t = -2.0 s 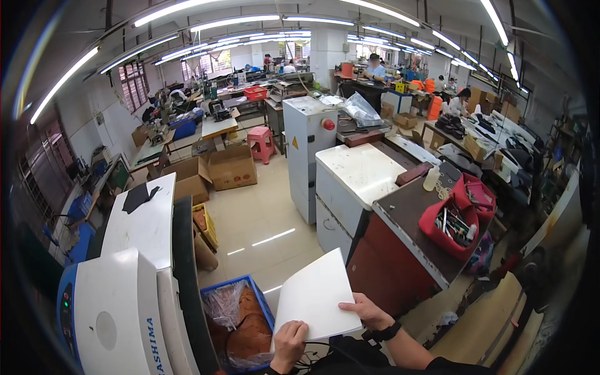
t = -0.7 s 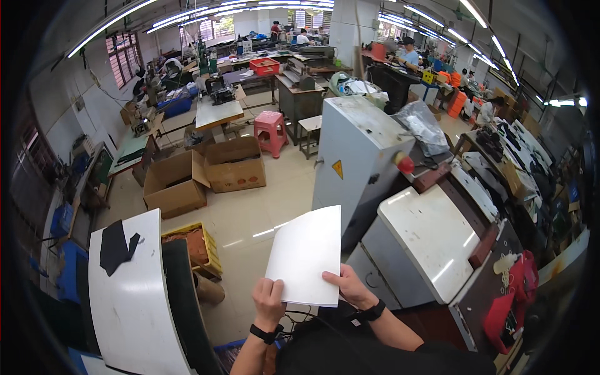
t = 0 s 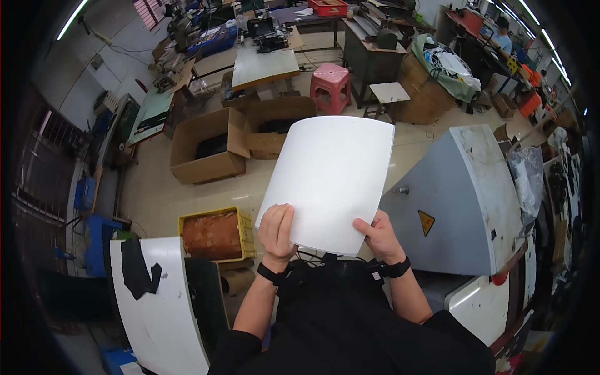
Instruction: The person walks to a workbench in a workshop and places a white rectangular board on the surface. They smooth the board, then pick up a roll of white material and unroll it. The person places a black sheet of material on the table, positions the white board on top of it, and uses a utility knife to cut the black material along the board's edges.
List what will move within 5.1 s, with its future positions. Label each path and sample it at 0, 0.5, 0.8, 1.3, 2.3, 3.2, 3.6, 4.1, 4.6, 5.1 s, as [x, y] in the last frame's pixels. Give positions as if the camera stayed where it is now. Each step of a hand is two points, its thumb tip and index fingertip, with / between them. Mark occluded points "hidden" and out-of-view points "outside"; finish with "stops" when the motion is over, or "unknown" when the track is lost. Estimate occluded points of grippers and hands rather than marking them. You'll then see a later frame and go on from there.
white rectangular board: [327, 183] [361, 80] [395, 71] [453, 81] [515, 115] [528, 91] [523, 92] [531, 88] [547, 116] [561, 133]
left hand: [295, 219]/[292, 208] [332, 98]/[332, 94] [372, 65]/[376, 62] [438, 72]/[439, 71] [507, 103]/[513, 104] [523, 85]/[524, 84] [523, 84]/[523, 84] [530, 86]/[531, 86] [545, 111]/[546, 112] [557, 126]/[559, 127]
right hand: [355, 221]/[348, 213] [376, 114]/[373, 110] [400, 94]/[399, 92] [454, 96]/[453, 97] [515, 117]/[515, 118] [527, 108]/[530, 112] [525, 95]/[527, 98] [530, 85]/[528, 87] [546, 108]/[544, 113] [558, 126]/[557, 130]

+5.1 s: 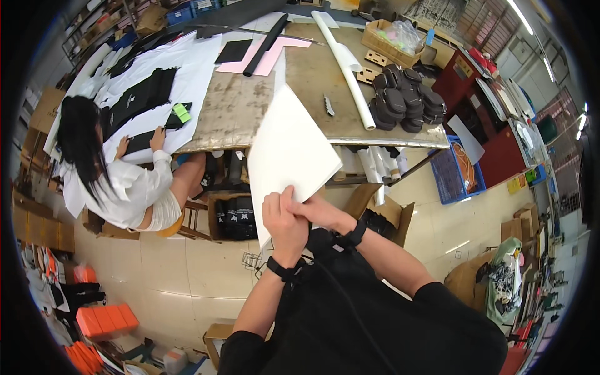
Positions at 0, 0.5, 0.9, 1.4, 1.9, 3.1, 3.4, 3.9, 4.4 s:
white rectangular board: [287, 157] [280, 115] [282, 113] [280, 118] [293, 120] [294, 126] stops
utility knife: [329, 105] [329, 105] [328, 99] [335, 89] stops
left hand: [296, 203]/[292, 188] [303, 133]/[293, 116] [288, 123]/[282, 125] [289, 128]/[285, 110] [312, 130]/[301, 110] [312, 130]/[300, 109] [311, 126]/[299, 106] [302, 123]/[298, 109] [311, 127]/[307, 109]
right hand: [285, 201]/[279, 193] [315, 102]/[322, 102] [326, 108]/[332, 100] [310, 130]/[310, 112] [313, 123]/[317, 114] [321, 128]/[323, 121] [313, 106]/[310, 95] [319, 118]/[311, 103] [322, 124]/[319, 114]

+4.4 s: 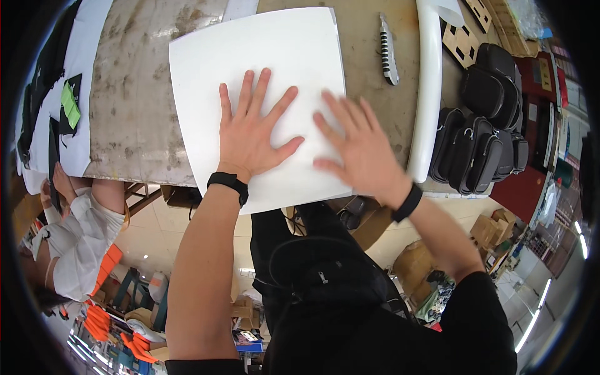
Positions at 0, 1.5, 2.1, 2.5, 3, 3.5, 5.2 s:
left hand: [296, 136]/[297, 89] [294, 139]/[289, 87] [289, 128]/[287, 85] [284, 125]/[285, 84] stops
right hand: [322, 153]/[322, 115] [294, 128]/[312, 88] [334, 214]/[339, 181] [340, 249]/[333, 225] [327, 213]/[327, 167] [298, 81]/[323, 45] [316, 75]/[328, 46]

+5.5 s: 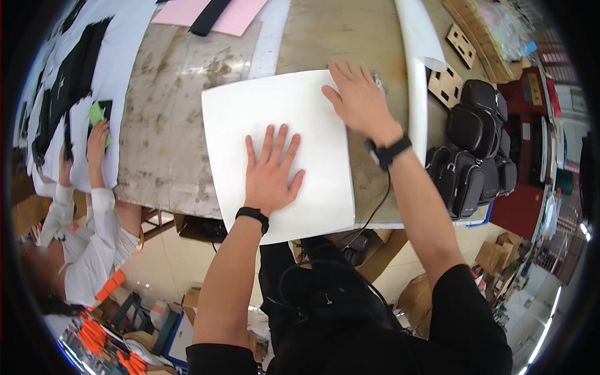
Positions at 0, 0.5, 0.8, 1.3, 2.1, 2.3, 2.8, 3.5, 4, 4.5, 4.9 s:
white rectangular board: [280, 155] [280, 155] [280, 155] [280, 155] [280, 155] [280, 155] [269, 152] [250, 207] [248, 211] [242, 136] [251, 125]
left hand: [298, 172]/[294, 137] [299, 172]/[296, 137] [298, 168]/[284, 133] [294, 162]/[276, 132] [296, 222]/[296, 197] [254, 261]/[237, 250] [255, 214]/[242, 215] [248, 272]/[233, 273] [250, 281]/[247, 288] [200, 191]/[160, 187] [281, 198]/[258, 161]
right hand: [322, 97]/[333, 87] [325, 168]/[337, 133] [303, 143]/[305, 118] [293, 129]/[299, 89] [320, 205]/[326, 156] [317, 198]/[320, 148] [293, 212]/[266, 176] [323, 149]/[311, 115] [317, 187]/[309, 155] [306, 225]/[284, 193] [286, 144]/[288, 111]

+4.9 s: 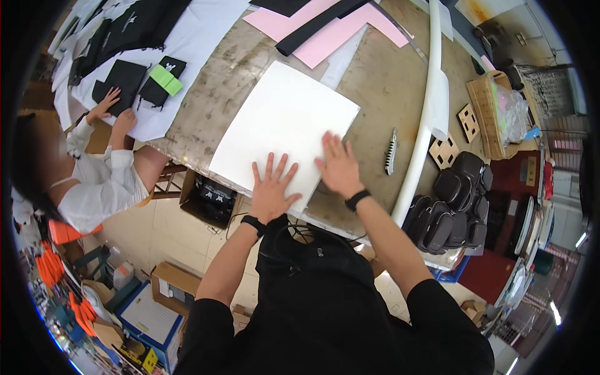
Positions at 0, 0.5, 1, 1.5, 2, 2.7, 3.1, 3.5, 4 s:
utility knife: [391, 153] [391, 153] [391, 153] [391, 153] [391, 153] [391, 153] [390, 145] [457, 152] [457, 145]
roll of white material: [429, 117] [429, 117] [429, 117] [429, 117] [429, 117] [429, 117] [429, 117] [429, 117] [442, 100]
left hand: [301, 196]/[296, 163] [316, 204]/[309, 167] unknown
right hand: [320, 159]/[329, 136] [327, 165]/[343, 144] [337, 153]/[352, 137] [325, 164]/[330, 145] [312, 189]/[319, 167] [344, 188]/[346, 190] [384, 153]/[393, 152] [438, 150]/[448, 152] [398, 165]/[412, 166]

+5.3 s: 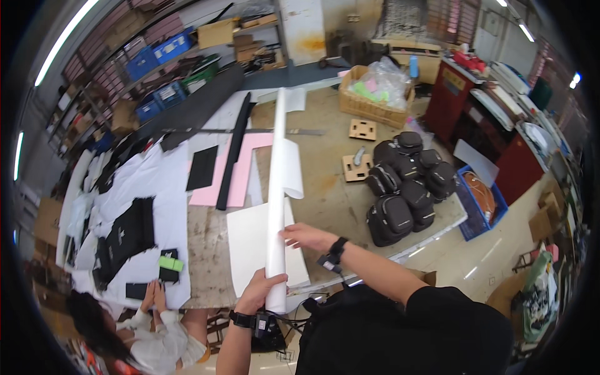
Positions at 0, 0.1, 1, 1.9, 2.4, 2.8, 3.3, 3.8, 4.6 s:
roll of white material: [277, 178] [270, 187] [305, 171] [268, 204] [268, 221] [262, 229] [275, 229] [259, 275] outside
left hand: [285, 277]/[282, 278] [281, 289]/[267, 285] [295, 287]/[281, 276] [275, 311]/[253, 301] [265, 340]/[252, 332] [252, 338]/[245, 332] [298, 349]/[285, 344] outside outside
right hand: [279, 231]/[277, 234] [289, 222]/[287, 230] [303, 182]/[300, 187] [268, 250]/[262, 255] [296, 212]/[288, 214] [294, 204]/[297, 209] [266, 202]/[258, 208] [252, 280]/[249, 281] [304, 351]/[311, 342]

